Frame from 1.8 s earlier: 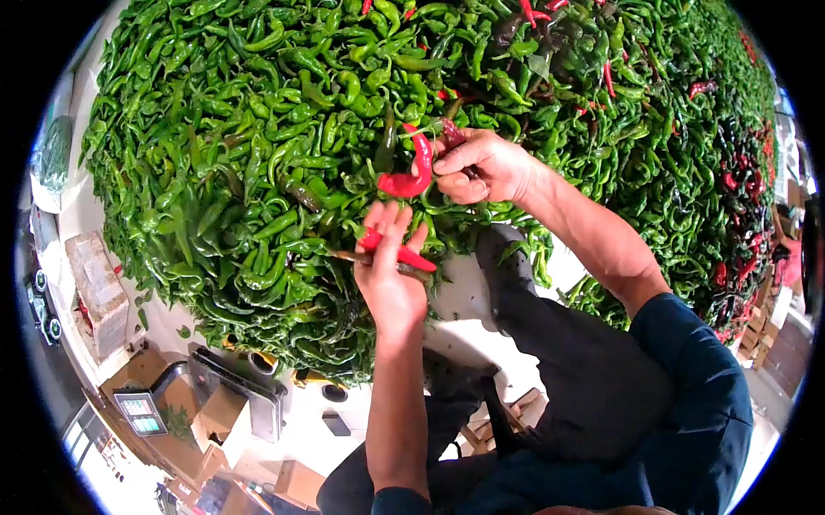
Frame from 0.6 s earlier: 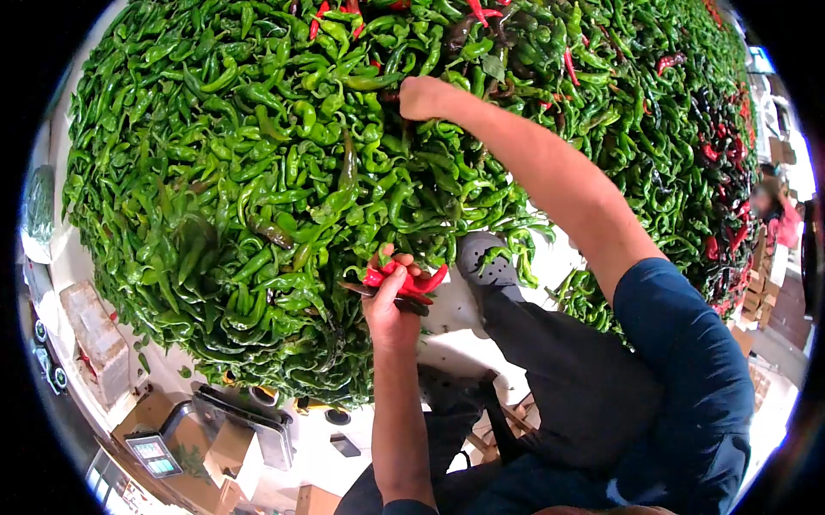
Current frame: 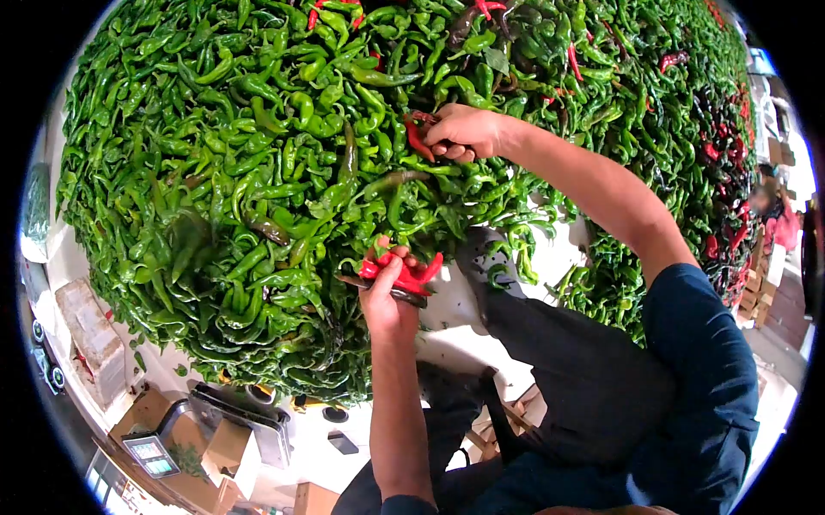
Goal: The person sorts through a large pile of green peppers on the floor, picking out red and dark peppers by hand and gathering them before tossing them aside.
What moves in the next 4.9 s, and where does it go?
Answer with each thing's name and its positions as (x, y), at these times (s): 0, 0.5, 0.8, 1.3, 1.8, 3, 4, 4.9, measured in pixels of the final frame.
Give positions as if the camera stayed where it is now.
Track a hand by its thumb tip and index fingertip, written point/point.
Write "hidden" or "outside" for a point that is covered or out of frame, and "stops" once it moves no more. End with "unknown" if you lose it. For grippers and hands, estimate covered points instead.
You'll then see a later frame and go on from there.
bunch of red and dark peppers: (396, 277) (393, 271) (397, 259) (403, 272) (416, 270) (397, 265) (389, 276) (389, 216)
long curved dark brown pepper: (462, 26) (462, 26) (462, 26) (462, 26) (462, 26) (462, 26) (464, 36) (465, 182)
left hand: (395, 260)/(383, 240) (390, 254)/(373, 233) (381, 262)/(386, 231) (394, 261)/(389, 238) (412, 257)/(404, 238) (396, 254)/(389, 231) (384, 267)/(379, 247) (390, 206)/(381, 178)
right hand: (429, 146)/(439, 149) (420, 156)/(432, 162) (434, 272)/(431, 266) (495, 169)/(497, 181) (488, 59)/(500, 56) (498, 37)/(511, 41) (482, 13)/(488, 19) (437, 125)/(443, 136)

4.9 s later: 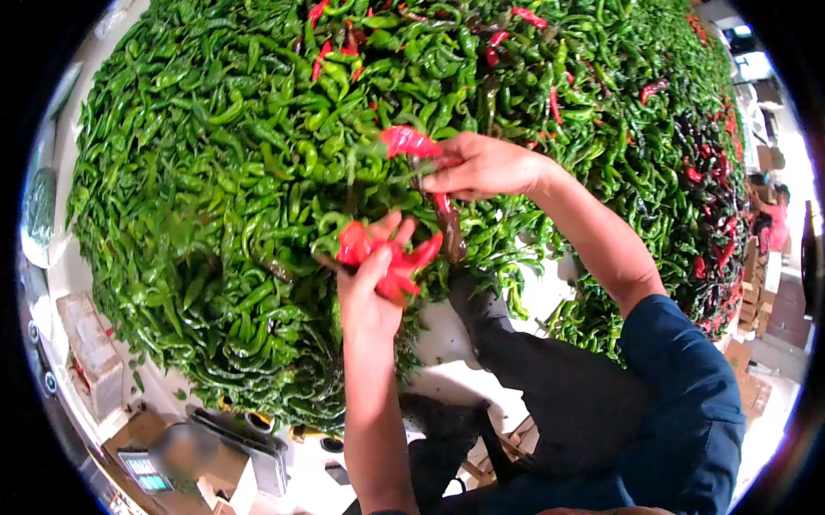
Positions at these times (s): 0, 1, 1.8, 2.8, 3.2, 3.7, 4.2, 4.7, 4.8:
bunch of red and dark peppers: (384, 260) (368, 262) (376, 265) (407, 295) (395, 299) (396, 296) (392, 281) (377, 276) (366, 288)
wrinkled dark red pepper: hidden (412, 275) (458, 209) hidden hidden hidden (414, 224) (397, 222) (388, 224)
long curved dark brown pepper: (450, 229) (352, 221) (416, 257) (404, 277) (394, 296) (410, 295) (441, 282) hidden hidden
left hand: (385, 251)/(377, 226) (355, 263)/(353, 226) (360, 251)/(356, 238) (398, 297)/(387, 245) (389, 313)/(373, 253) (397, 303)/(360, 245) (382, 281)/(345, 225) (388, 271)/(333, 227) (373, 284)/(322, 236)
right hand: (425, 180)/(432, 189) (422, 266)/(379, 234) (433, 221)/(447, 221) (437, 226)/(436, 212) (435, 209)/(442, 202) (469, 33)/(481, 29) (396, 246)/(399, 231) (371, 241)/(384, 239) (360, 250)/(374, 245)

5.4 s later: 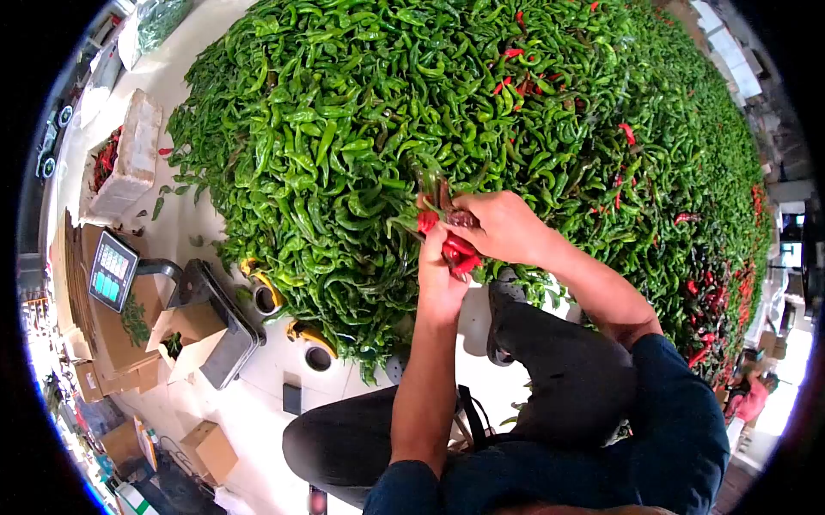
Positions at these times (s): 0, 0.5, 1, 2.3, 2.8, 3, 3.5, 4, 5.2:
bunch of red and dark peppers: (447, 238) (434, 259) (425, 281) hidden hidden hidden hidden hidden hidden
wrinkled dark red pepper: (463, 219) (447, 264) (434, 280) hidden (492, 259) (482, 261) (489, 273) (496, 282) (489, 275)
slender green pepper: hidden hidden hidden hidden hidden hidden (332, 86) (268, 61) (260, 78)
left hand: (437, 224)/(441, 200) (427, 249)/(446, 238) (417, 274)/(437, 256) (47, 187)/(67, 170) (273, 187)/(272, 182) (284, 127)/(285, 118) (342, 97)/(339, 89) (292, 24)/(289, 41) (288, 75)/(283, 80)
right hand: (454, 229)/(462, 211) (441, 280)/(452, 251) (429, 292)/(438, 269) unknown

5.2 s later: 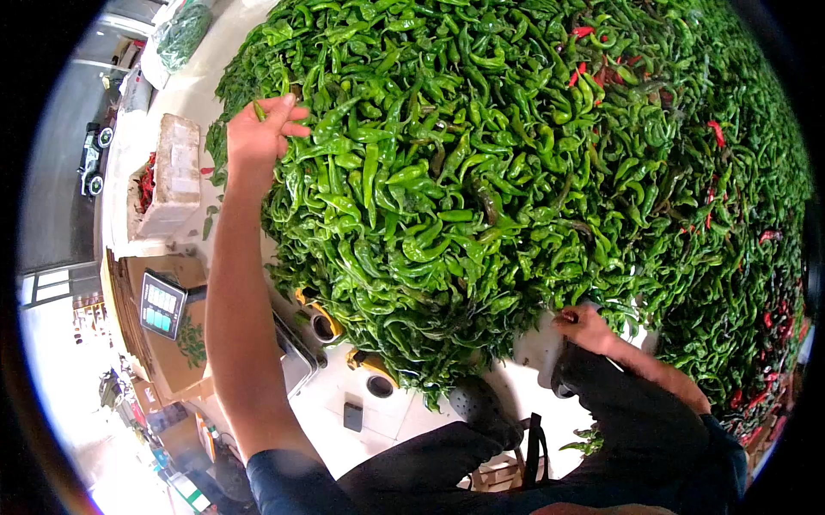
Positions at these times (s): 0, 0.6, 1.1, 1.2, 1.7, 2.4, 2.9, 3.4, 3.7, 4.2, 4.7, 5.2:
wrinkled dark red pepper: (567, 315) (564, 289) (684, 284) (701, 332) outside hidden hidden hidden hidden hidden hidden hidden
slender green pepper: (260, 112) (439, 189) (576, 270) (589, 255) (559, 328) hidden (528, 437) (580, 235) (558, 103) (571, 75) (579, 55) (531, 152)
curved red pepper: hidden hidden hidden hidden hidden hidden hidden (593, 31) (593, 31) (589, 32) (614, 64) (619, 146)
bunch of red peppers: hidden hidden hidden hidden hidden hidden hidden (588, 75) (588, 75) (580, 76) (584, 114) (609, 190)
left hand: (294, 102)/(293, 106) (558, 312)/(547, 296) (597, 285)/(591, 276) (612, 269)/(605, 276) (574, 334)/(573, 307) unknown
right hand: (557, 324)/(558, 318) (551, 295)/(545, 302) (676, 278)/(668, 294) (696, 324)/(688, 342) outside (615, 500)/(613, 497) (643, 489)/(651, 471) (631, 128)/(646, 101) (592, 68)/(615, 66) (579, 71)/(607, 64) (581, 111)/(598, 92) (611, 191)/(612, 153)

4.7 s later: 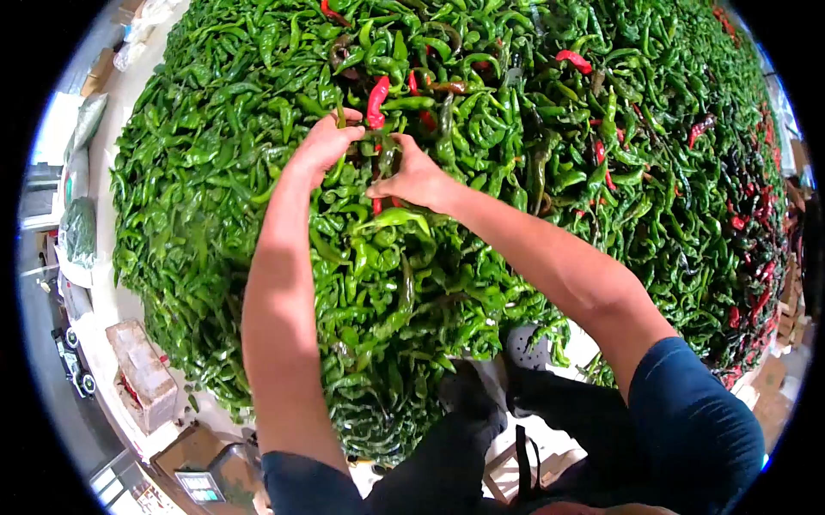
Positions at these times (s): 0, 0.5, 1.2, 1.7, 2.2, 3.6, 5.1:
slender green pepper: (340, 117) (328, 307) (299, 396) (378, 367) hidden (439, 381) hidden
small dark brown pepper: hidden (365, 277) (316, 358) (401, 330) (417, 326) hidden hidden
curved red pepper: (376, 102) (403, 248) (411, 361) (411, 361) (411, 361) (436, 347) (433, 349)
bunch of red peppers: (379, 187) (435, 278) (440, 311) (438, 315) (448, 317) (455, 311) (461, 314)
left hand: (359, 129)/(358, 120) (356, 294)/(341, 252) (304, 374)/(289, 343) (399, 350)/(385, 323) (423, 329)/(395, 313) (434, 358)/(451, 354) (431, 347)/(424, 327)
right hand: (370, 192)/(390, 137) (434, 284)/(424, 225) (439, 320)/(419, 277) (443, 299)/(435, 289) (450, 294)/(437, 291) (500, 347)/(498, 309) (456, 294)/(457, 271)

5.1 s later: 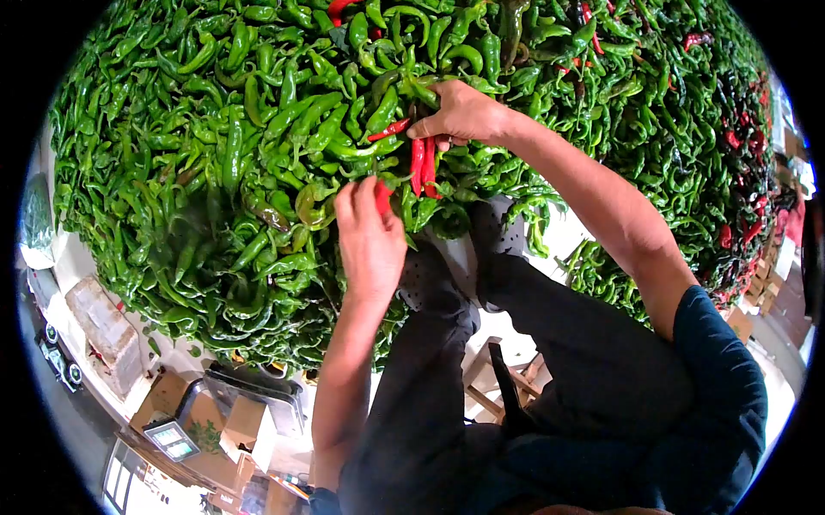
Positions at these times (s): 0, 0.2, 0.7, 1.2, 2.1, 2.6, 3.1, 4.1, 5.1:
bunch of red peppers: (420, 157) (429, 142) (407, 210) (402, 227) (305, 188) (294, 219) (299, 198) (294, 189) (253, 158)
short green pepper: (425, 93) (450, 83) (418, 120) (513, 100) (388, 128) hidden hidden hidden hidden
left hand: (383, 209)/(373, 179) (389, 214)/(382, 189) (372, 145)/(424, 156) (420, 213)/(410, 191) (288, 170)/(279, 137) (277, 205)/(272, 168) (302, 185)/(282, 138) (288, 172)/(278, 136) (254, 149)/(230, 120)
right hand: (414, 135)/(415, 114) (433, 123)/(432, 109) (413, 179)/(403, 154) (483, 121)/(491, 110) (380, 147)/(371, 113) outside outside outside outside

